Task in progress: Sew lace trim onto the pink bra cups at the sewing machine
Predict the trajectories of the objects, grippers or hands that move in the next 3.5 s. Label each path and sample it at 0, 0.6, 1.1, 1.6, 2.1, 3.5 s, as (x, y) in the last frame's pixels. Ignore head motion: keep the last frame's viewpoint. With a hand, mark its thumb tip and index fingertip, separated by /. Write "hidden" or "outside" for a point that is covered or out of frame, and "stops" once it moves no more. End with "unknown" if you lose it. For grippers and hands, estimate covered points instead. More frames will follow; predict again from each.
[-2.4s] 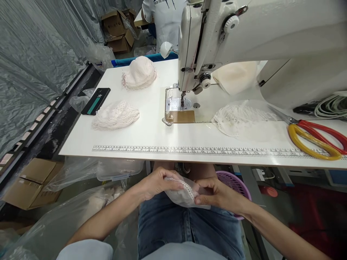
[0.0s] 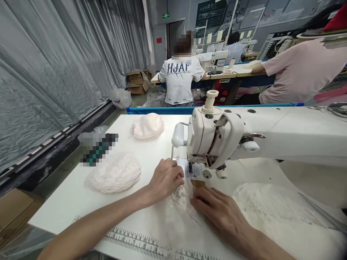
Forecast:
sheer pale pink lace bra cup: (178, 209) (178, 206) (178, 207) (184, 200) (180, 185) (179, 186)
left hand: (183, 179)/(182, 180) (183, 174)/(181, 178) (181, 171)/(183, 173) (187, 180)/(188, 178) (178, 166)/(181, 172) (181, 170)/(182, 172)
right hand: (201, 200)/(195, 207) (202, 200)/(194, 206) (203, 197)/(191, 203) (199, 196)/(191, 196) (197, 187)/(191, 176) (197, 190)/(191, 182)

